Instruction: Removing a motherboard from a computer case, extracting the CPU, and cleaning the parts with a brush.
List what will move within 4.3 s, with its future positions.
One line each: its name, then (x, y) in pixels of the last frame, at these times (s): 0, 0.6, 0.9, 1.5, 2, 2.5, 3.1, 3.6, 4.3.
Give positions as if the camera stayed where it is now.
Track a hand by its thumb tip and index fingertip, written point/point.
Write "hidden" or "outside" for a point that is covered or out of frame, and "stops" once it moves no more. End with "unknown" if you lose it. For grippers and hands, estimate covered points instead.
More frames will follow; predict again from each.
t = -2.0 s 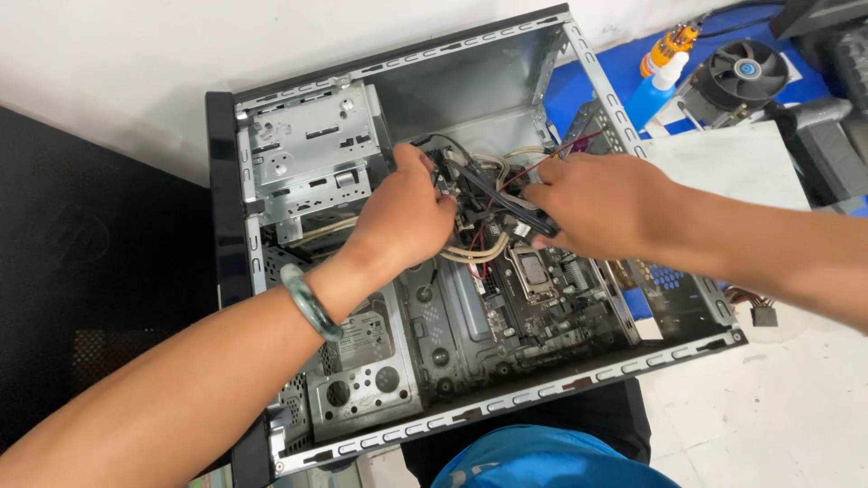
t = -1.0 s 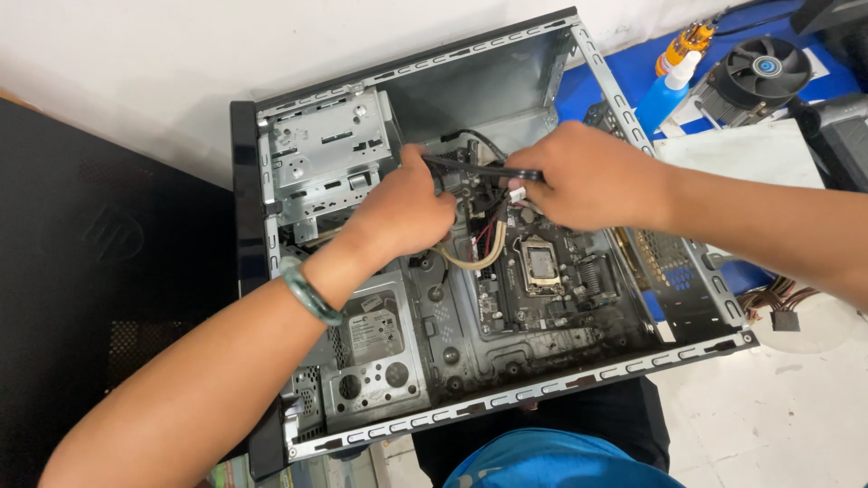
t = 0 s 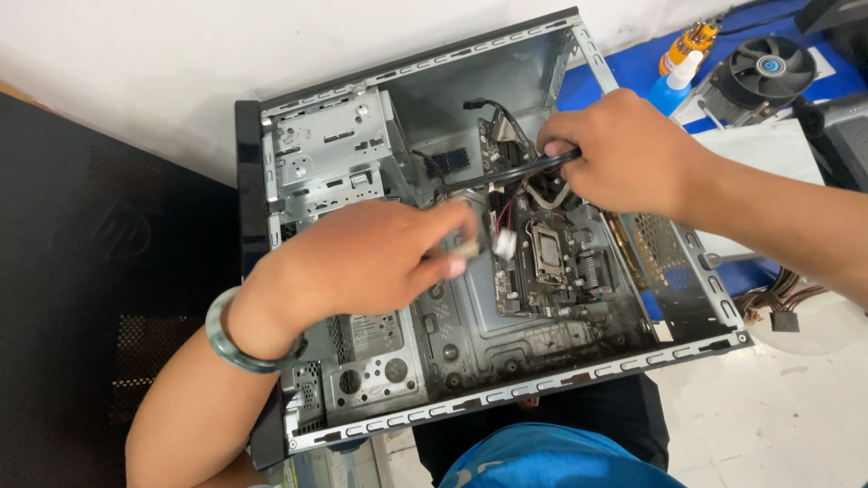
black motherboard: (540, 228) (538, 231) (536, 235) (525, 241) (521, 244) (520, 245) (525, 250) (535, 244) (540, 243)
square silver CPU: (548, 248) (546, 251) (541, 254) (533, 259) (530, 260) (534, 268) (540, 270) hidden hidden
flat black SATA cable: (502, 175) (494, 174) (479, 186) (467, 203) (459, 211) (459, 211) (459, 211) (482, 224) (507, 270)
beige front-panel cable bundle: (465, 248) (459, 306) (461, 283) (461, 285) (461, 285) (461, 285) (461, 285) (385, 221) (385, 221)
black SATA cable with angled plug: (502, 111) (499, 116) (473, 129) stops
thin red and black wire: (507, 210) (499, 229) (482, 247) stops
gray cable with header plugs: (547, 198) (543, 202) hidden hidden hidden hidden hidden (510, 175) (510, 175)
left hand: (459, 267)/(462, 254) (461, 267)/(463, 234) (489, 230)/(475, 202) (484, 219)/(463, 198) (459, 215)/(457, 203) (465, 208)/(470, 213) (467, 218)/(472, 227) (496, 235)/(494, 250) (488, 223)/(504, 223)
right hand: (587, 156)/(556, 155) (571, 157)/(538, 153) (526, 170)/(514, 163) (507, 165)/(498, 162) (492, 201)/(482, 190) (482, 194)/(503, 201) (486, 208)/(532, 218) (506, 205)/(544, 230) (514, 202)/(553, 227)

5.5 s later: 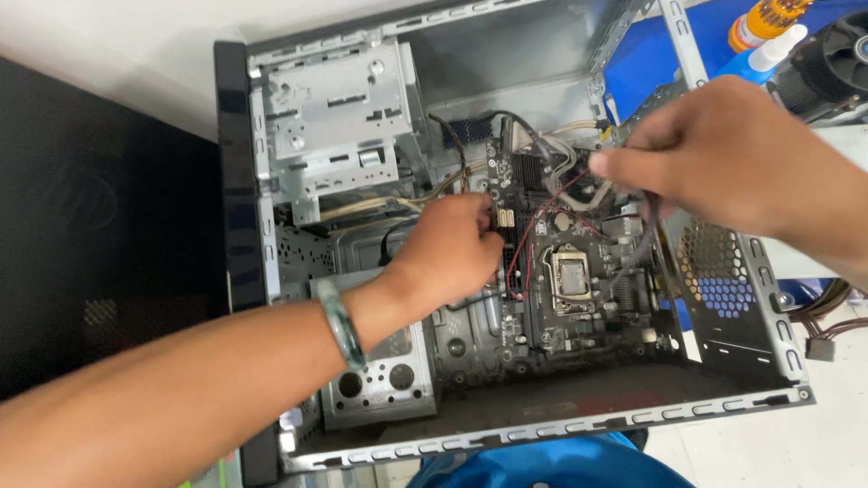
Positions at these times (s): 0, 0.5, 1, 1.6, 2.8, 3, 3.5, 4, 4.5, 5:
black motherboard: (559, 244) (569, 246) (566, 272) (553, 215) (513, 212) (523, 204) (522, 211) (531, 181) (497, 185) (507, 200)
square silver CPU: (572, 277) (586, 284) (586, 285) hidden (513, 259) (514, 256) (510, 265) (524, 248) (487, 255) (493, 267)
flat black SATA cable: (643, 244) (568, 327) (479, 358) (466, 321) (384, 333) stops
black SATA cable with angled plug: (522, 125) (522, 125) (522, 125) (522, 125) (568, 37) (612, 34) (643, 46) outside (744, 156) (622, 325)
thin red and black wire: (536, 224) (536, 224) (536, 224) (536, 224) (613, 221) (600, 350) stops
gray cable with header plugs: (576, 197) (576, 197) (576, 197) (576, 197) (584, 144) (611, 170) (642, 177) (702, 146) (652, 175) (624, 122)
left hand: (490, 241)/(497, 208) (493, 221)/(520, 222) (489, 245)/(527, 230) (535, 211)/(514, 219) (487, 178)/(475, 164) (493, 183)/(484, 157) (493, 190)/(483, 158) (490, 134)/(476, 104) (440, 126)/(423, 92) (455, 150)/(443, 106)
right hand: (589, 158)/(638, 212) (613, 243)/(607, 257) (483, 228)/(488, 245) (525, 303)/(534, 290) (690, 183)/(679, 194) (627, 135)/(605, 76) (607, 93)/(607, 37) (785, 220)/(770, 207) (720, 199)/(704, 142) (600, 133)/(632, 70)

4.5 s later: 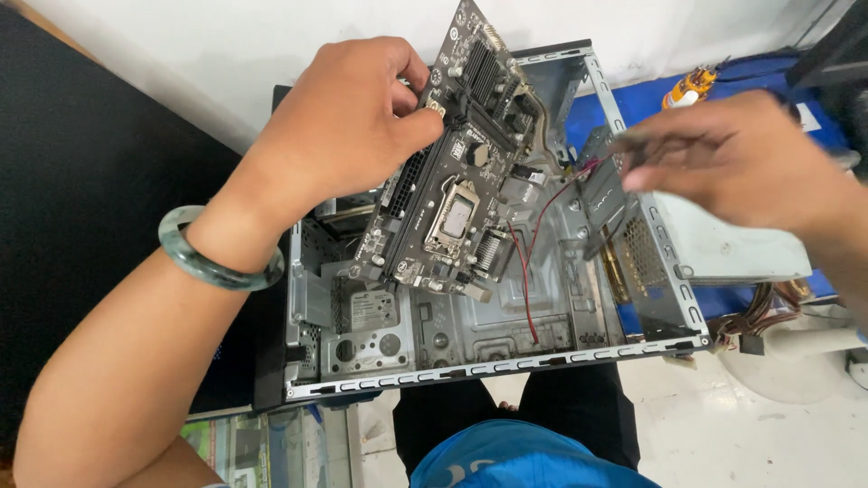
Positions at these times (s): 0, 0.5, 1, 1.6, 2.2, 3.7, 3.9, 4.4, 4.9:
black motherboard: (464, 165) (471, 176) (476, 187) (462, 174) (436, 117) (408, 138) (467, 152) (481, 176) (470, 185)
square silver CPU: (457, 217) (461, 226) (466, 236) (455, 225) (430, 175) (408, 197) (464, 209) (485, 228) (477, 238)
black SATA cable with angled plug: (631, 152) (570, 297) (570, 297) (570, 297) (514, 225) (521, 324) stops
thin red and black wire: (529, 258) (529, 258) (529, 258) (529, 258) (487, 228) (495, 301) stops
gray cable with header plugs: (538, 129) (552, 131) (543, 135) (564, 166) (536, 168) hidden hidden hidden hidden
left hand: (425, 120)/(416, 103) (434, 135)/(429, 112) (446, 158)/(436, 136) (423, 140)/(415, 122) (372, 54)/(363, 25) (313, 93)/(314, 85) (385, 135)/(383, 120) (393, 182)/(380, 172) (358, 215)/(372, 192)
right hand: (628, 189)/(615, 152) (544, 147)/(566, 107) (533, 150)/(558, 158) (583, 156)/(582, 163) (559, 181)/(546, 141) (533, 200)/(491, 165) (548, 200)/(571, 201) (552, 202)/(551, 186) (548, 212)/(536, 193)

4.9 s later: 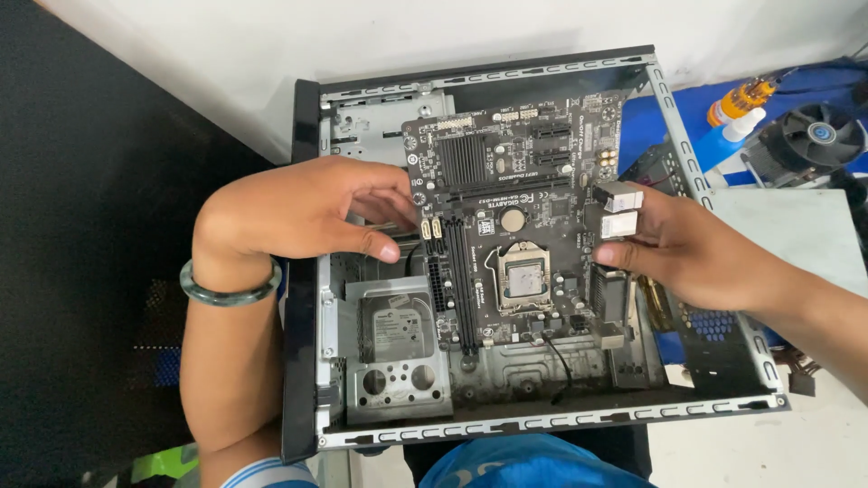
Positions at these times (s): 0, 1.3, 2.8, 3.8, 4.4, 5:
black motherboard: (518, 220) (525, 202) (510, 211) (484, 209) (469, 215) (478, 213)
square silver CPU: (523, 279) (524, 263) (506, 270) (485, 266) (475, 274) (479, 275)
left hand: (397, 255)/(410, 225) (427, 113)/(415, 145) (416, 118)/(409, 150) (395, 108)/(384, 149) (398, 116)/(384, 152) (408, 117)/(388, 154)
right hand: (599, 251)/(584, 226) (597, 234)/(595, 168) (591, 249)/(575, 197) (512, 247)/(514, 205) (481, 225)/(489, 211) (481, 219)/(491, 214)

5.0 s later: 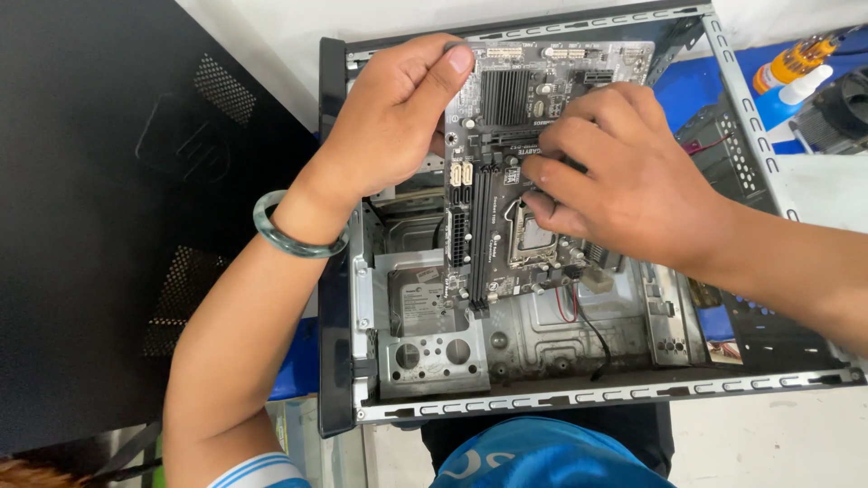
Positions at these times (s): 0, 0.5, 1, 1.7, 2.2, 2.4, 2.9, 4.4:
black motherboard: (536, 165) (534, 177) (531, 173) (536, 177) (535, 176) (535, 175) (518, 182) (512, 109)
square silver CPU: (536, 235) (529, 242) (529, 242) (534, 242) (533, 239) (533, 239) (511, 253) hidden
left hand: (465, 54)/(435, 102) (466, 53)/(423, 104) (455, 50)/(416, 100) (469, 59)/(434, 108) (468, 62)/(433, 109) (470, 60)/(432, 110) (462, 53)/(414, 100) (415, 13)/(422, 61)
right hand: (527, 179)/(542, 171) (517, 171)/(536, 182) (513, 170)/(535, 180) (520, 188)/(536, 183) (520, 188)/(536, 187) (516, 186)/(536, 184) (502, 186)/(515, 215) (502, 207)/(498, 159)

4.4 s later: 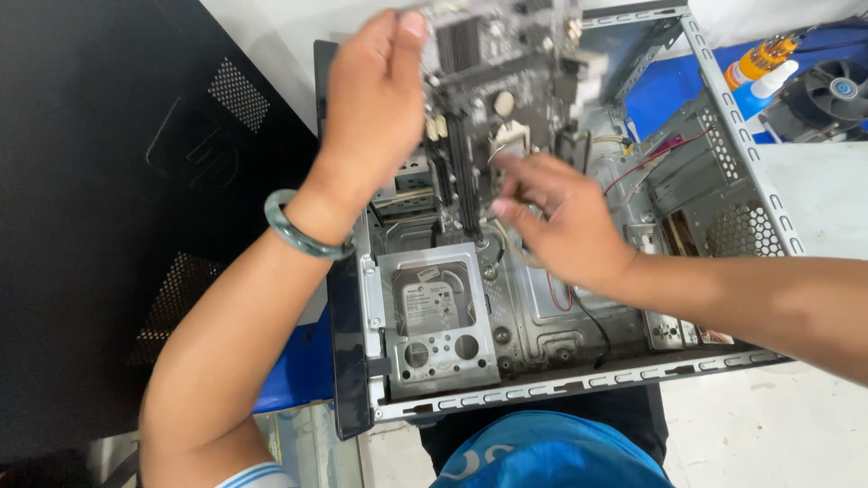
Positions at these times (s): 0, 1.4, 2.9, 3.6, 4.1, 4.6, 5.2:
black motherboard: (505, 108) (517, 105) (535, 166) (550, 133) (582, 167) (590, 186) (575, 106)
square silver CPU: hidden (524, 174) (540, 228) (686, 62) (687, 146) (661, 155) (663, 55)
left hand: (409, 17)/(415, 64) (388, 4)/(417, 4) (460, 60)/(441, 103) (464, 15)/(459, 73) (496, 53)/(483, 93) (523, 88)/(518, 124) outside/(476, 39)
right hand: (496, 205)/(491, 158) (646, 118)/(653, 101) (553, 250)/(557, 222) (706, 55)/(704, 32) (714, 136)/(701, 105) (680, 139)/(640, 146) (681, 41)/(663, 29)

